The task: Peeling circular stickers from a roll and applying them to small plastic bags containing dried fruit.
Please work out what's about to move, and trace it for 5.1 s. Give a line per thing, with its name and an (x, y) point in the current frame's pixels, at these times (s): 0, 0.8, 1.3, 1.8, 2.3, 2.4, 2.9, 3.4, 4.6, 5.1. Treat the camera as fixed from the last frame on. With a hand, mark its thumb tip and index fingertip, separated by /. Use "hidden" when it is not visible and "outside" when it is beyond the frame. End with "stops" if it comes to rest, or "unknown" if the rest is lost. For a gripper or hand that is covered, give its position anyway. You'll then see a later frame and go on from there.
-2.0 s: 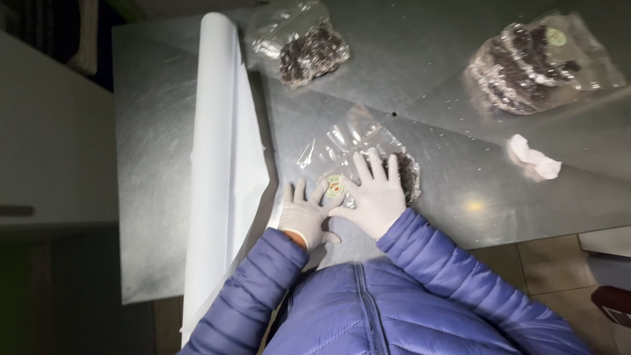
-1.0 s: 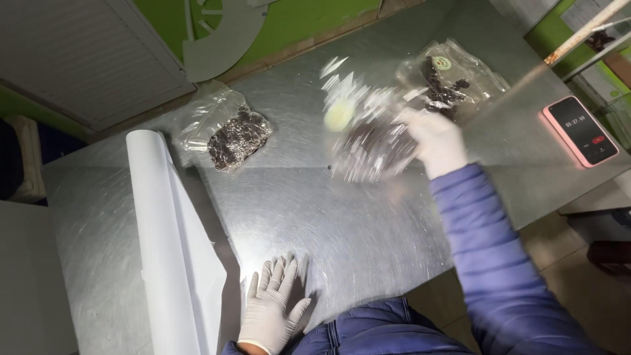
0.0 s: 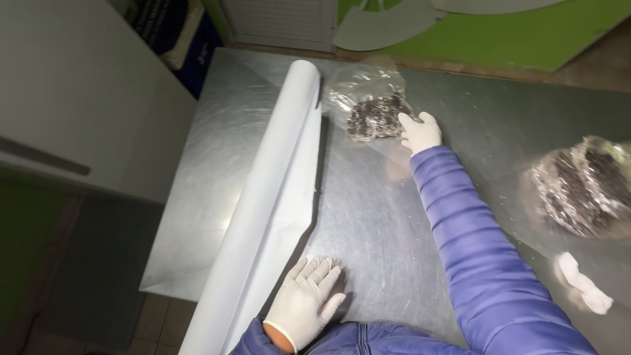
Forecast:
clear bag of dried fruit: (372, 104) (371, 233) (398, 273) (390, 277) (382, 273) (373, 277) (352, 263) stops
white roll of sticker paper: (264, 202) (264, 202) (264, 202) (264, 202) (238, 226) (232, 227) (172, 265) (158, 276) (170, 275) (174, 274)
left hand: (341, 295)/(334, 266) (347, 239)/(363, 220) (359, 252)/(365, 256) (343, 261)/(337, 248) (255, 255)/(244, 218) (245, 259)/(235, 217) (185, 278)/(191, 236) (175, 290)/(137, 255) (198, 309)/(187, 281) (196, 306)/(186, 280)
right hand: (403, 116)/(418, 114) (362, 303)/(377, 264) (432, 260)/(424, 252) (420, 266)/(412, 261) (407, 265)/(408, 252) (402, 267)/(418, 254) (247, 305)/(222, 299) (252, 349)/outside (188, 318)/(185, 299) (186, 310)/(187, 297)

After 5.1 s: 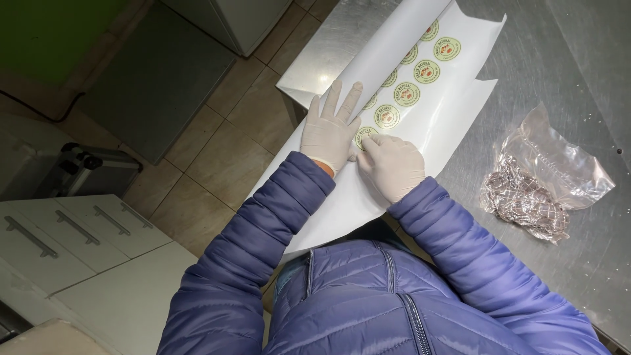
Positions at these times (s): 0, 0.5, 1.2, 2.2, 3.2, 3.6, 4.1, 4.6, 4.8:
white roll of sticker paper: (373, 110) (375, 109) (375, 109) (397, 113) (594, 96) stops
round green sticker: (366, 138) (368, 138) (368, 137) (473, 130) outside (616, 198) (600, 180) (578, 191) (601, 206)
left hand: (352, 155)/(351, 125) (357, 147)/(353, 125) (360, 151)/(353, 125) (364, 152)/(361, 121) (619, 163)/(610, 152) outside (614, 148)/outside (626, 159)/(619, 139) (592, 140)/(585, 99)
right hand: (361, 153)/(366, 142) (361, 150)/(367, 145) (356, 154)/(365, 145) (501, 141)/(491, 137) outside (630, 228)/outside outside (627, 210)/outside outside

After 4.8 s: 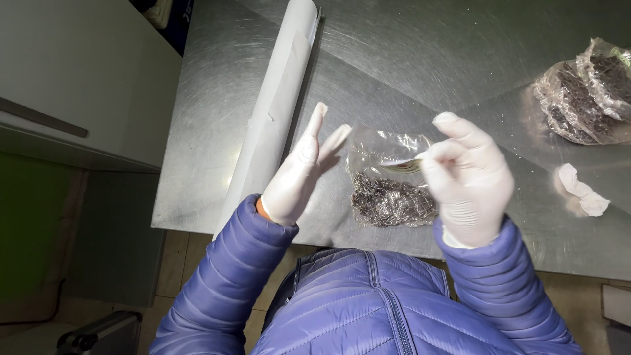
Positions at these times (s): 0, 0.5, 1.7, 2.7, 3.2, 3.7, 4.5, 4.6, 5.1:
clear bag of dried fruit: (391, 180) (402, 180) (408, 176) (398, 176) (400, 175) (400, 173) (398, 172) (396, 171) (388, 167)
round green sticker: (402, 164) (516, 145) (457, 128) (391, 170) (377, 185) (376, 184) (372, 180) (373, 180) (362, 178)
left hand: (311, 147)/(320, 107) (377, 231)/(389, 203) (396, 222)/(382, 174) (358, 168)/(358, 170) (351, 164)/(372, 165) (351, 163)/(372, 160) (366, 172)/(369, 161) (364, 171)/(369, 161) (360, 166)/(367, 163)
right hand: (421, 164)/(441, 122) (543, 153)/(578, 113) (475, 128)/(475, 109) (410, 164)/(411, 146) (393, 177)/(398, 157) (392, 177)/(399, 157) (410, 168)/(413, 153) (421, 169)/(419, 153) (388, 197)/(398, 161)

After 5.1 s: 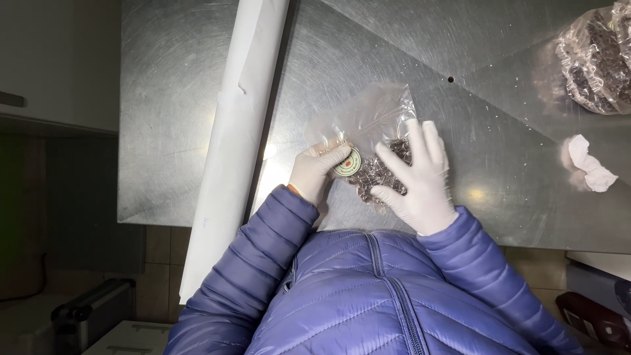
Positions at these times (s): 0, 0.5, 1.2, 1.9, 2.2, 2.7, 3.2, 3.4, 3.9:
left hand: (343, 147)/(351, 143) (337, 144)/(348, 149) (342, 146)/(356, 146) (360, 168)/(355, 145) (360, 163)/(357, 149) (323, 136)/(352, 145) (347, 146)/(350, 148) (342, 144)/(348, 149) (347, 158)/(350, 158)
right hand: (374, 186)/(385, 144) (336, 209)/(342, 147) (344, 199)/(360, 138) (348, 199)/(363, 141) (348, 199)/(363, 142) (348, 198)/(366, 139) (348, 199)/(366, 140) (348, 198)/(367, 139) (349, 195)/(373, 136)

